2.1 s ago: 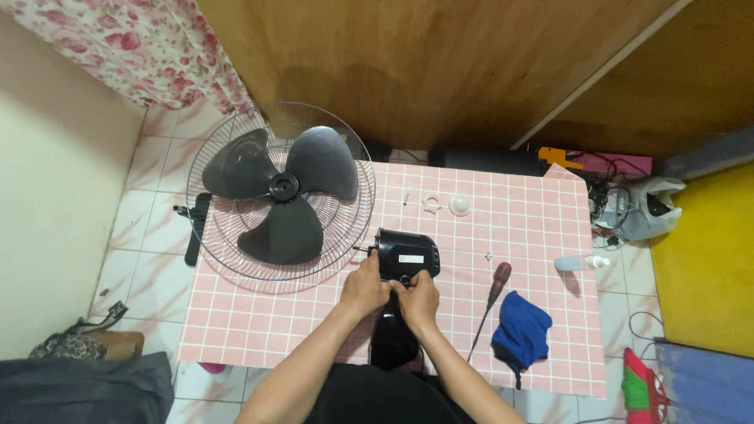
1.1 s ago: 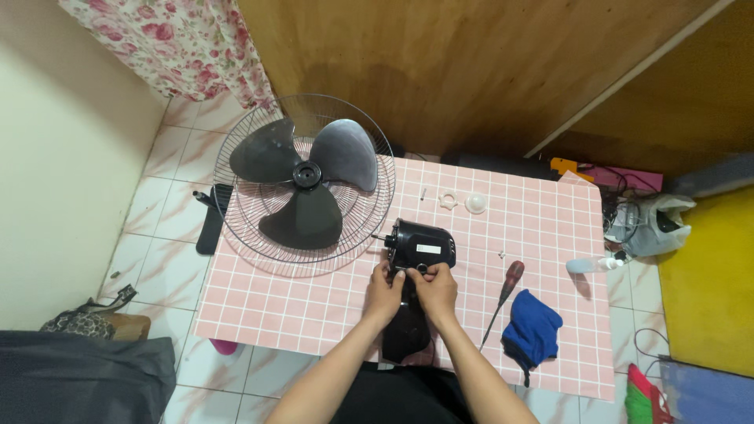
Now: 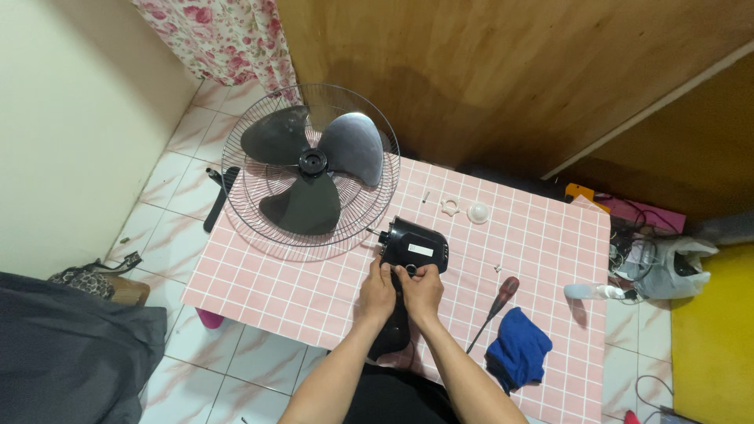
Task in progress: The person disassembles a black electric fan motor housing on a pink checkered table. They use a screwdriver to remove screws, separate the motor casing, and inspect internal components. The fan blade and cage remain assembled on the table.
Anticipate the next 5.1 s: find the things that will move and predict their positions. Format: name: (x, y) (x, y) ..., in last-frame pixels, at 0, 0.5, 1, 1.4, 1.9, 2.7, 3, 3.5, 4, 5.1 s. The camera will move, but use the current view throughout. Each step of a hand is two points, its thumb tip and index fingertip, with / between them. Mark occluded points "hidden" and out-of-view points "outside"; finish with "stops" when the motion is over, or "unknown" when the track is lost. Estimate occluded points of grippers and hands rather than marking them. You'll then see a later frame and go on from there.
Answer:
right hand: (398, 267)/(418, 275) (399, 267)/(418, 277) (395, 267)/(420, 277) (392, 267)/(418, 277) (391, 265)/(418, 267) (388, 263)/(413, 264) (385, 262)/(411, 261) stops

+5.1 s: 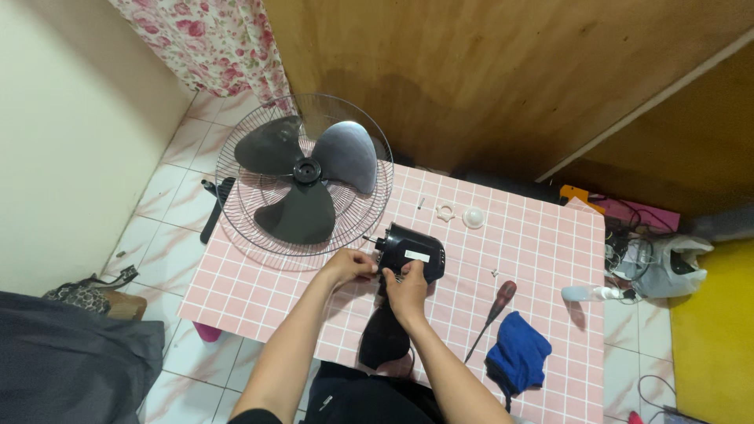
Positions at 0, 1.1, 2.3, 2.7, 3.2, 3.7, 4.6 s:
left hand: (375, 269)/(374, 268) (367, 268)/(376, 235) stops
right hand: (386, 268)/(407, 268) (379, 269)/(410, 273) (379, 271)/(408, 274) (377, 269)/(405, 269) (375, 267)/(397, 267) (393, 270)/(418, 271) (397, 258)/(421, 237)

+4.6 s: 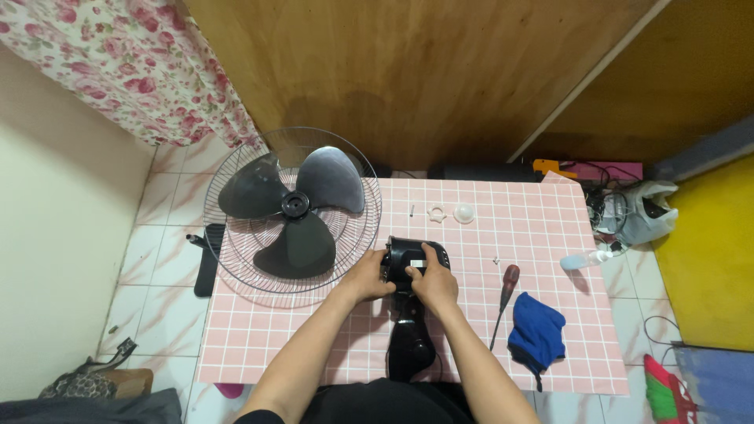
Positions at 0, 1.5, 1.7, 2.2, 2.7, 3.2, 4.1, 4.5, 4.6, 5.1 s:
black fan motor housing with neck: (408, 272) (406, 279) (405, 279) (403, 280) (403, 279) (403, 280) (407, 282) (400, 282) stops
right hand: (409, 269)/(427, 243) (407, 261)/(416, 264) (407, 264)/(414, 264) (404, 262)/(413, 262) (403, 261)/(420, 257) (396, 261)/(417, 258) (397, 259)/(414, 254) (400, 261)/(418, 257) (402, 263)/(420, 258) (406, 269)/(420, 264)

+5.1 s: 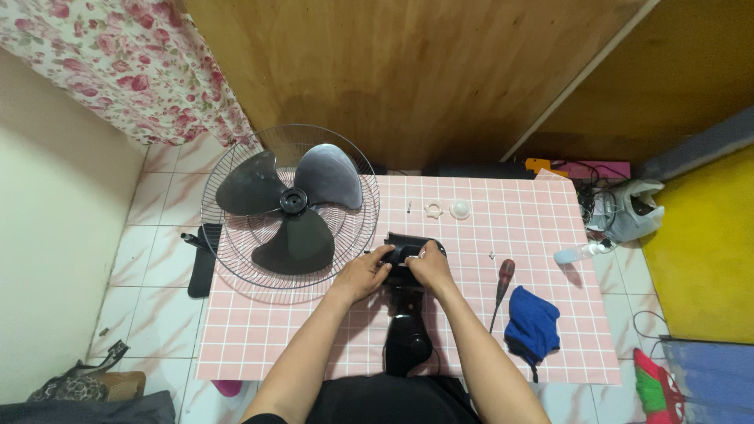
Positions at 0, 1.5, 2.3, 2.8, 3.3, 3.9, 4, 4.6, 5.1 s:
black fan motor housing with neck: (405, 277) (414, 270) (414, 267) (419, 274) stops
small metal scissors: (404, 263) (454, 275) hidden hidden hidden hidden hidden (467, 281) (467, 281)
left hand: (389, 266)/(390, 246) (393, 236)/(383, 234) (395, 233)/(385, 235) (403, 255)/(389, 239) (369, 264)/(377, 267) (391, 278)/(392, 277) (393, 278)/(393, 280) (399, 277)/(401, 281) (401, 265)/(406, 278)
right hand: (409, 260)/(423, 255) (449, 280)/(456, 279) (437, 239)/(443, 241) (435, 245)/(439, 244) (455, 247)/(441, 244) (447, 241)/(431, 248) (444, 241)/(429, 247) (438, 242)/(426, 246) (439, 244)/(429, 246)

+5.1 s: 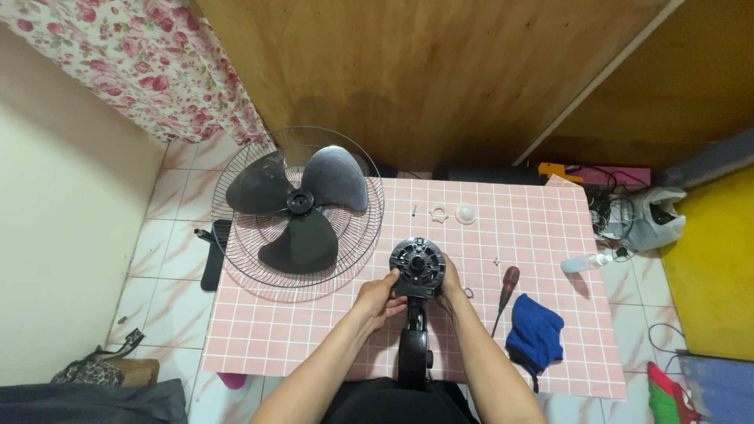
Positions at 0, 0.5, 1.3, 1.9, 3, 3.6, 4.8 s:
black fan motor housing with neck: (417, 284) (416, 278) (413, 279) (413, 281) (399, 298) (388, 311) (393, 306)
left hand: (396, 272)/(400, 285) (395, 269)/(394, 285) (392, 268)/(392, 282) (385, 268)/(388, 283) (372, 321)/(398, 240) (390, 297)/(389, 272) (404, 285)/(395, 267)
right hand: (436, 252)/(425, 253) (433, 288)/(428, 274) (405, 300)/(429, 288) (405, 300)/(434, 285) (398, 319)/(416, 287) (406, 304)/(406, 274) (442, 239)/(446, 239)

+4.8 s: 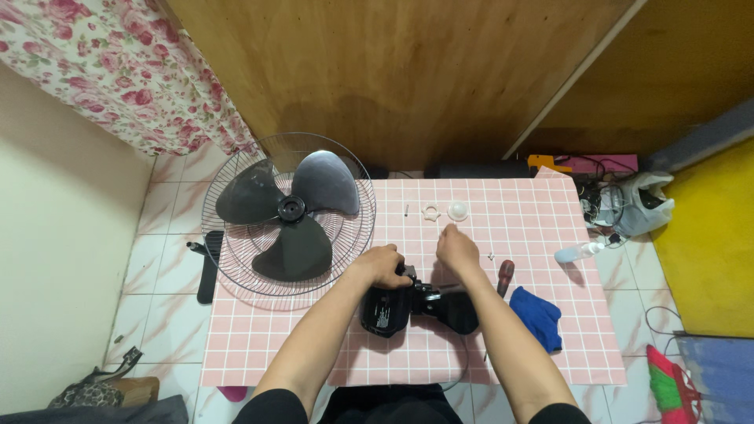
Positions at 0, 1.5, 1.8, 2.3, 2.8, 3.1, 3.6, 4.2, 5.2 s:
black fan motor housing with neck: (398, 305) (411, 288) (411, 288) (393, 305) stops
small metal scissors: hidden (423, 310) (423, 304) (403, 289) (398, 289) (400, 289) (401, 284) (400, 285) hidden
left hand: (408, 284)/(398, 267) (418, 293)/(413, 298) (417, 288)/(413, 291) (396, 290)/(391, 273) (395, 300)/(392, 278) (396, 299)/(394, 277) (395, 300)/(396, 278) (394, 300)/(395, 277) (397, 276)/(395, 272)
right hand: (442, 235)/(446, 235) (421, 318)/(427, 310) (420, 312)/(424, 300) (402, 303)/(407, 288) stops

